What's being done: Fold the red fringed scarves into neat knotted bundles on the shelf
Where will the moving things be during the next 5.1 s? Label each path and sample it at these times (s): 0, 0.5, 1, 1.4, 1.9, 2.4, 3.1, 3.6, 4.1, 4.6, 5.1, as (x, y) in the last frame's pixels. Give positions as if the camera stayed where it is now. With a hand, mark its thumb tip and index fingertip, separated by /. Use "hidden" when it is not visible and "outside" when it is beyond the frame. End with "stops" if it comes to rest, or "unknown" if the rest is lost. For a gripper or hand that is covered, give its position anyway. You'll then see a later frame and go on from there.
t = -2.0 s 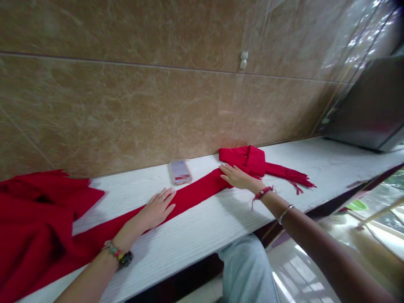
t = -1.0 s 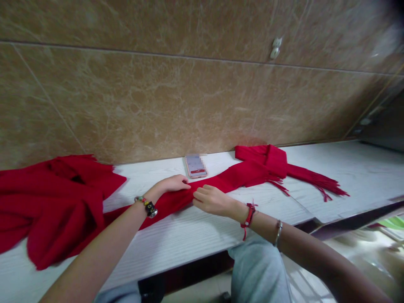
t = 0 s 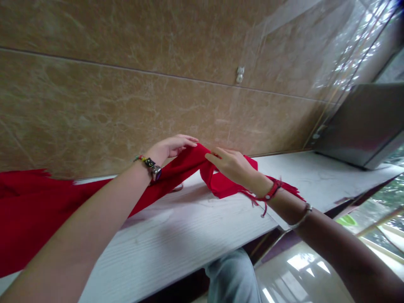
long red fringed scarf: (191, 158) (219, 178) (223, 178) (224, 178) (226, 180) (222, 183) (201, 186) (137, 213) (138, 214) (124, 221) (133, 221)
left hand: (196, 150)/(200, 144) (228, 165)/(230, 161) (217, 186)/(219, 183) (215, 183)/(218, 183) (218, 186)/(221, 186) (219, 181)/(217, 173) (197, 185)/(194, 172) (119, 222)/(128, 213) (75, 217)/(88, 208) outside outside
right hand: (212, 160)/(209, 162) (242, 174)/(241, 176) (243, 174)/(241, 177) (243, 175)/(240, 176) (244, 181)/(241, 183) unknown

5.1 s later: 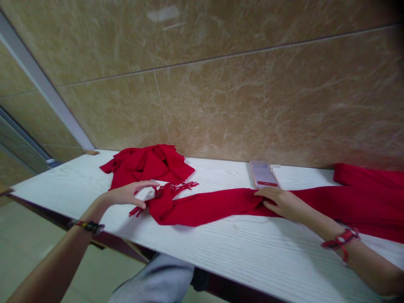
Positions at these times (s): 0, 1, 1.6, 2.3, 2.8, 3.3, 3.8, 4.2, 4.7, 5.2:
long red fringed scarf: (237, 202) (234, 200) (239, 198) (273, 197) (289, 197) (293, 195) (291, 196) (288, 197) (276, 202) (267, 201)
left hand: (149, 204)/(161, 186) (137, 186)/(147, 179) (219, 199)/(226, 197) (246, 202)/(248, 202) (250, 193)/(261, 197) (265, 196)/(266, 199) (254, 196)/(266, 198) (251, 195)/(258, 199) (234, 202)/(243, 204) (245, 208)/(245, 203)
right hand: (265, 201)/(253, 197) (264, 202)/(253, 199) (261, 203)/(253, 201) (327, 205)/(312, 201) (338, 208)/(320, 203) (339, 201)/(333, 202) (337, 204)/(325, 201) (346, 206)/(329, 203) (345, 220)/(324, 215) (298, 211)/(287, 209)

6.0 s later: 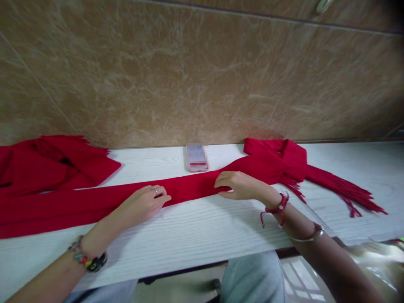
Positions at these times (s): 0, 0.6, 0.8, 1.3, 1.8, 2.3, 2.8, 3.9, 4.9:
long red fringed scarf: (193, 186) (180, 190) (168, 192) (154, 196) stops
left hand: (163, 201)/(170, 201) (163, 205)/(169, 196) (145, 206)/(150, 200) (115, 204)/(121, 204) (114, 212)/(123, 212) (128, 215)/(137, 208) (125, 215)/(130, 218) (131, 213)/(136, 191) (129, 214)/(141, 195)
right hand: (219, 191)/(213, 189) (197, 201)/(186, 189) (172, 210)/(162, 195) (166, 201)/(166, 204) (168, 206)/(165, 205) (167, 207)/(163, 205) (166, 208)/(164, 207) (164, 204)/(162, 186) (151, 207)/(149, 190)

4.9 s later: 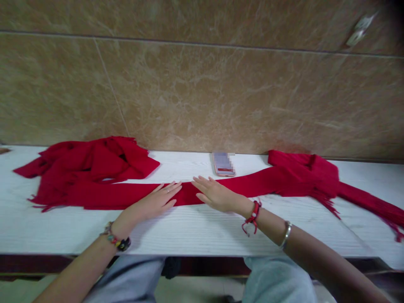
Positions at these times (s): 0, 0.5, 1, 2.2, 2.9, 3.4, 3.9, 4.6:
long red fringed scarf: (191, 193) (191, 193) (161, 198) (160, 195) (158, 197) (154, 196) (150, 197) (142, 197)
left hand: (175, 201)/(182, 187) (131, 208)/(133, 191) (70, 207)/(89, 198) (88, 200)/(98, 187) outside/(7, 197) (91, 211)/(104, 206) (89, 215)/(101, 207) (76, 218)/(95, 208)
right hand: (197, 196)/(192, 183) (182, 202)/(178, 188) (170, 201)/(165, 191) (134, 204)/(118, 196) (131, 207)/(125, 207) (129, 206)/(129, 209) (129, 213)/(129, 215) (126, 216)/(122, 214)

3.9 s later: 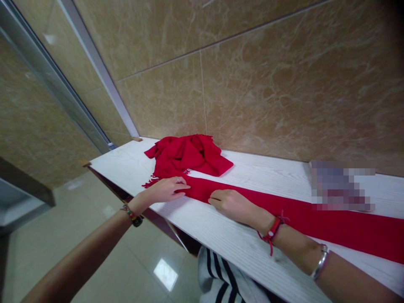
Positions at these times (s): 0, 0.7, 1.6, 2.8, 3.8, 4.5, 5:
long red fringed scarf: (251, 202) (254, 204) outside outside outside outside outside
left hand: (184, 194)/(190, 190) (177, 193)/(187, 189) (229, 204)/(237, 191) (285, 210)/(278, 193) (367, 242)/(375, 232) (312, 211)/(367, 227) (358, 237)/(359, 226)
right hand: (213, 205)/(212, 206) (212, 207)/(207, 203) (255, 219)/(246, 198) outside outside/(400, 226) outside outside

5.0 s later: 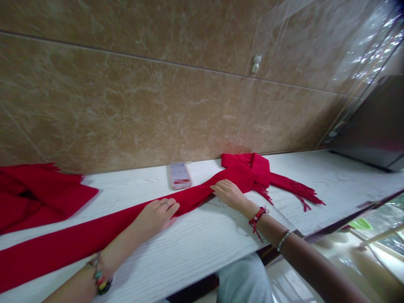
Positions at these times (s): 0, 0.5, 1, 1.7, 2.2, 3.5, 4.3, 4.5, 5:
long red fringed scarf: (188, 199) (188, 197) (185, 197) (169, 204) (162, 208) (141, 221) (150, 217) (148, 216) (194, 162)
left hand: (176, 217)/(178, 208) (193, 198)/(198, 193) (188, 202)/(193, 199) (156, 214)/(167, 206) (136, 225)/(153, 212) (93, 248)/(115, 226) (153, 210)/(151, 208) (151, 209)/(150, 208) (201, 147)/(203, 143)
right hand: (212, 193)/(210, 190) (214, 191)/(213, 190) (207, 195)/(206, 196) (180, 205)/(178, 204) (180, 207)/(177, 206) (172, 219)/(161, 217) (157, 225)/(159, 228) (158, 224)/(160, 227) (219, 158)/(207, 152)

